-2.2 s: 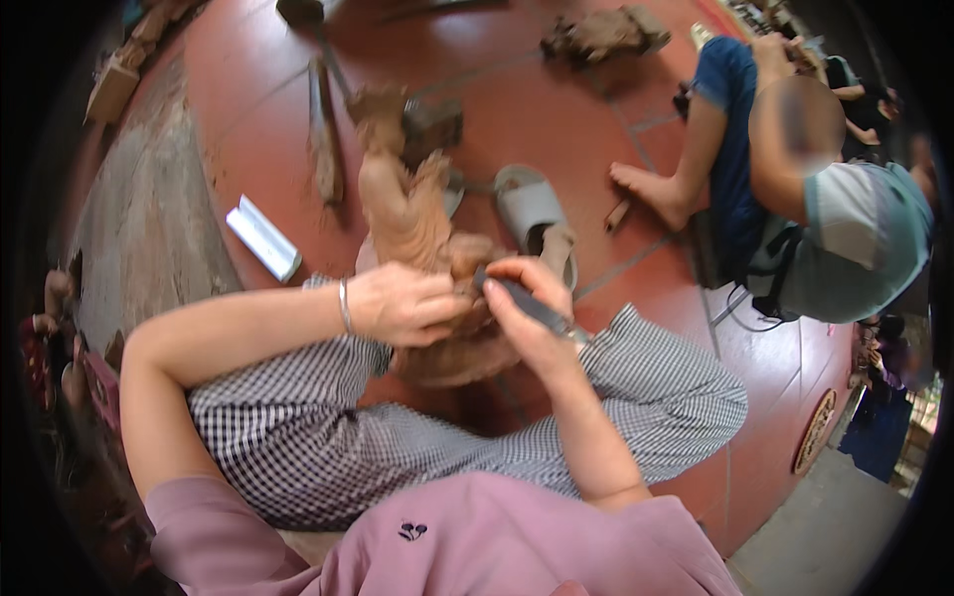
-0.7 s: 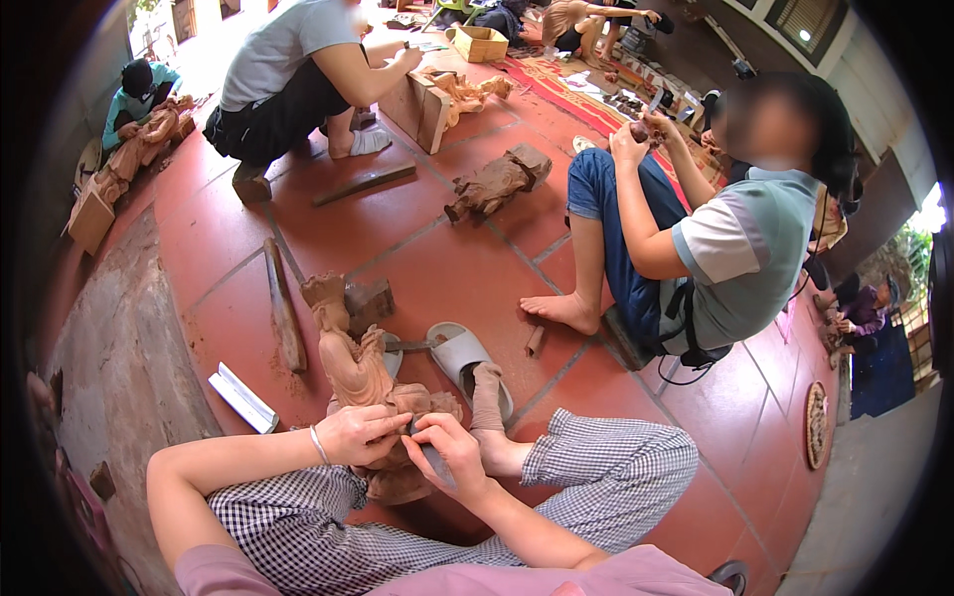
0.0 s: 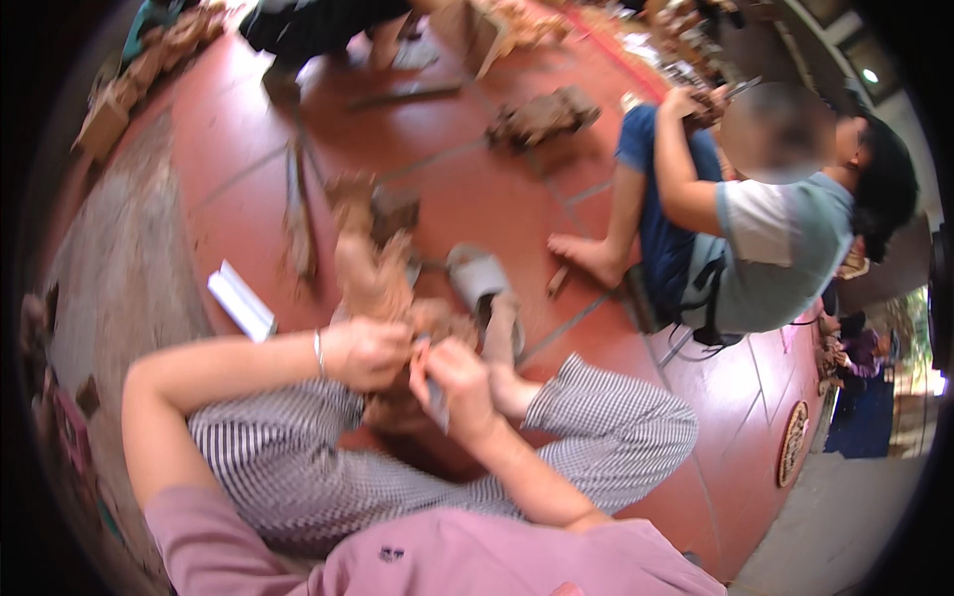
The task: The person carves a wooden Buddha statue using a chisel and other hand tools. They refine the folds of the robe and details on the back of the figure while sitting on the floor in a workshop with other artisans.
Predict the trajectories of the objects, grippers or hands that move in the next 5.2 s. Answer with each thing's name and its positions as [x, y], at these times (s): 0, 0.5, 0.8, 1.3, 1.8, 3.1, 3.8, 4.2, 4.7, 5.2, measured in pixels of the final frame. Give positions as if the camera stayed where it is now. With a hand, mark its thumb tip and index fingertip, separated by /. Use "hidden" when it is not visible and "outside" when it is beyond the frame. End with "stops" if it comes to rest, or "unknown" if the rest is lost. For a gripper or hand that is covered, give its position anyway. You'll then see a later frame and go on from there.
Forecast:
flat steel carving blade: [434, 387] [448, 378] [450, 379] [449, 384] [451, 376] [460, 371] [480, 312] [479, 311] [471, 301] [465, 267]
left hand: [393, 367]/[429, 348] [398, 366]/[436, 329] [395, 367]/[437, 331] [389, 364]/[437, 336] [392, 365]/[436, 328] [393, 367]/[442, 330] [403, 384]/[413, 361] stops
right hand: [419, 363]/[428, 366] [427, 355]/[433, 354] [426, 355]/[434, 354] [429, 360]/[433, 358] [428, 353]/[434, 350] [434, 351]/[438, 347] [437, 318]/[447, 311] [431, 320]/[443, 318] [427, 312]/[439, 299] [432, 294]/[441, 297]

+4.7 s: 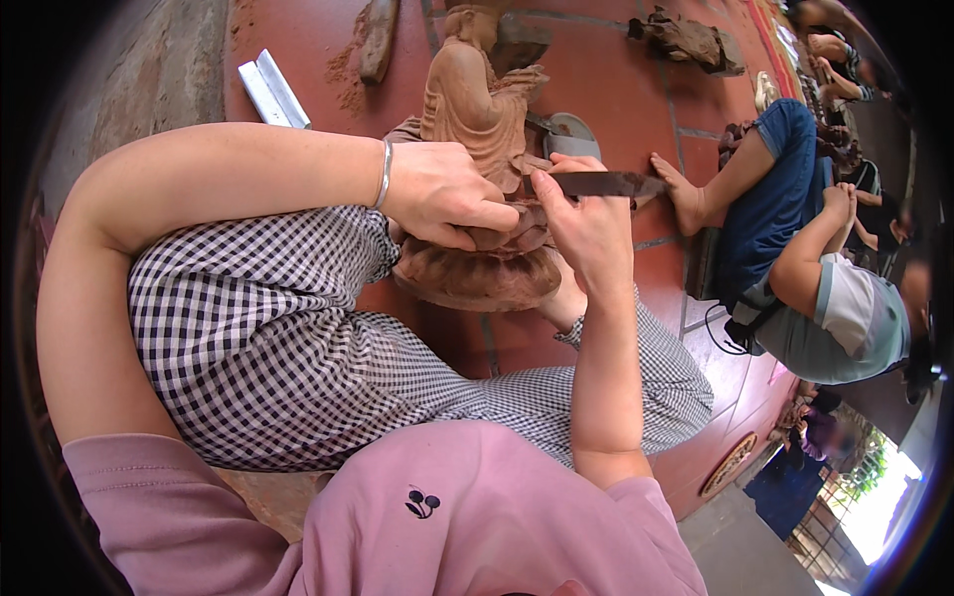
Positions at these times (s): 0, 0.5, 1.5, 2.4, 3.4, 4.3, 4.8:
flat steel carving blade: [593, 183] [599, 141] [599, 120] [622, 220] [558, 257] [555, 256] [547, 272]
right hand: [536, 172]/[550, 163] [547, 153]/[551, 162] [547, 147]/[551, 153] [576, 177]/[570, 186] [529, 212]/[553, 210] [528, 209]/[543, 218] [529, 221]/[541, 232]

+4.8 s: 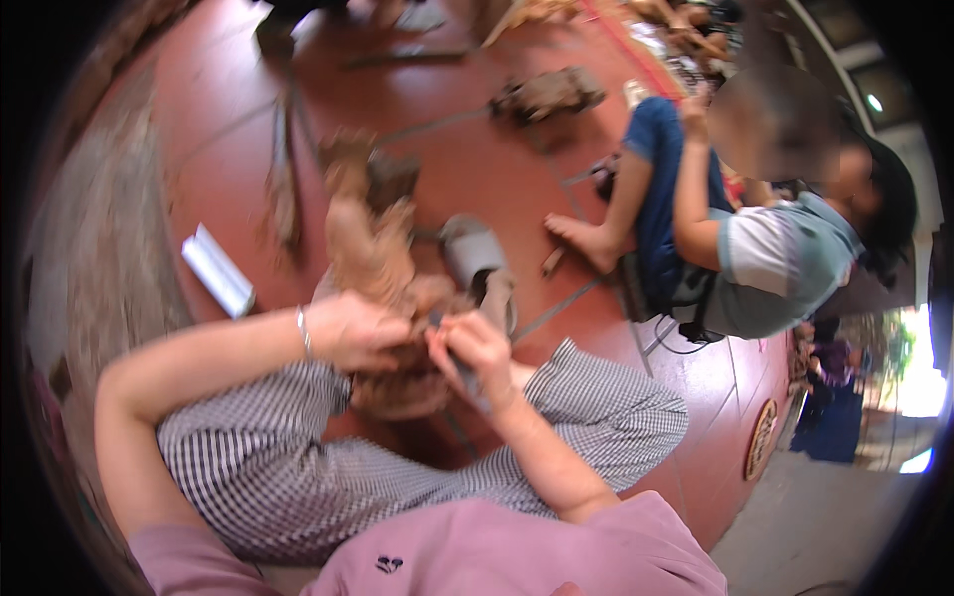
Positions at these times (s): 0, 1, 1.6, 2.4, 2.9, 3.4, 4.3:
flat steel carving blade: [461, 365] [436, 370] [438, 368] [451, 367] [444, 366] [446, 368] [436, 369]
left hand: [391, 367]/[402, 339] [377, 363]/[423, 312] stops
right hand: [433, 330]/[444, 336] [417, 339]/[431, 341] stops

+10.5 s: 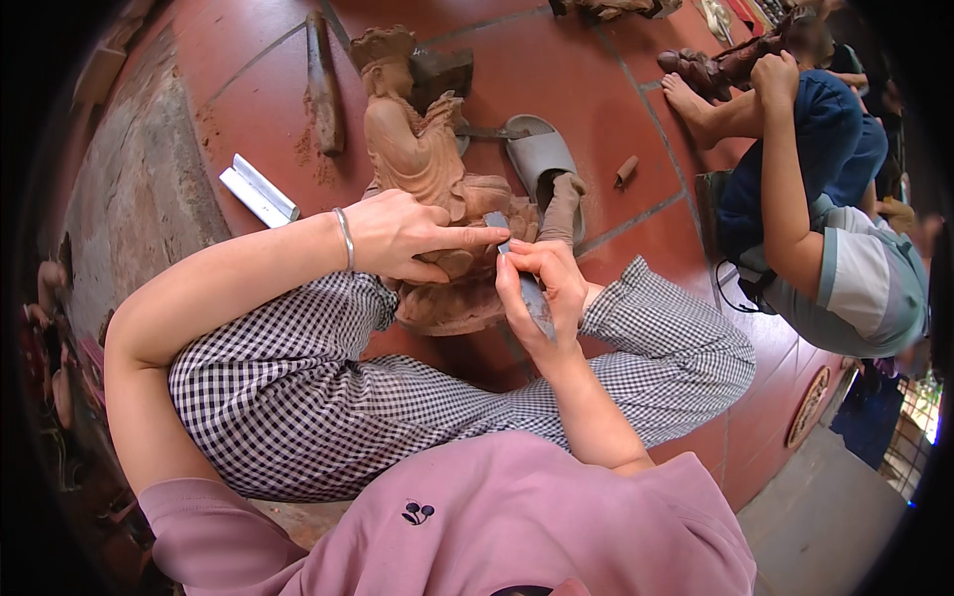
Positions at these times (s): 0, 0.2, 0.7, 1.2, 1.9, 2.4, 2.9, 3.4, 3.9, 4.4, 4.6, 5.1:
flat steel carving blade: [526, 283] [533, 273] [545, 272] [557, 278] [558, 192] [562, 143] [525, 136] [526, 123] [595, 187] [611, 196] [600, 185] [537, 111]
left hand: [430, 281]/[501, 225] [435, 281]/[507, 220] [433, 277]/[514, 218] [435, 276]/[519, 223] [429, 284]/[494, 220] [439, 283]/[502, 222] [436, 283]/[501, 222] [438, 285]/[491, 223] [405, 227]/[439, 189] [402, 202]/[431, 155] [409, 194]/[435, 127] [455, 195]/[465, 119]
right hand: [503, 260]/[513, 258] [507, 254]/[515, 250] [521, 251]/[524, 248] [525, 254]/[529, 255] [507, 192]/[513, 190] [510, 176]/[518, 180] [497, 192]/[504, 174] [488, 176]/[504, 171] [554, 179]/[552, 186] [568, 183]/[571, 181] [551, 174]/[556, 167] [501, 150]/[509, 148]

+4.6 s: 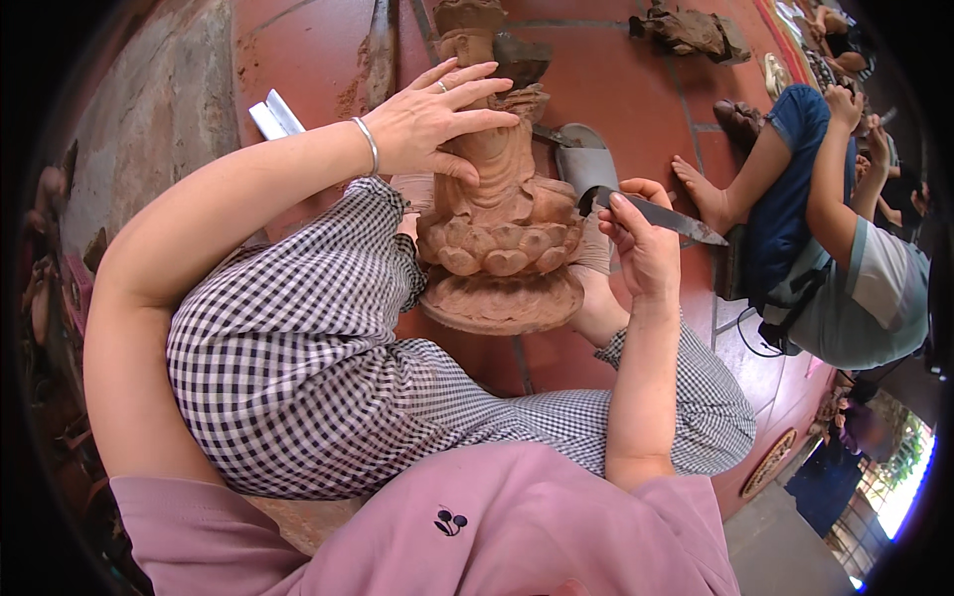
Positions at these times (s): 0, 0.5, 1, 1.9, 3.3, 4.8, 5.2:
flat steel carving blade: [660, 218] [619, 129] [601, 125] [569, 94] [628, 87] [598, 209] [612, 174]
wooden Buddha statue: [489, 167] [513, 164] [524, 162] [524, 160] [528, 166] hidden [530, 172]
left hand: [465, 174]/[514, 113] [513, 188]/[543, 113] [559, 219]/[564, 101] [556, 213]/[551, 73] [545, 206]/[543, 80] unknown
right hand: [617, 194]/[621, 188] [575, 157]/[579, 156] [565, 163]/[570, 167] [558, 143]/[556, 142] [589, 118]/[592, 116] [561, 172]/[565, 164] [574, 152]/[575, 149]

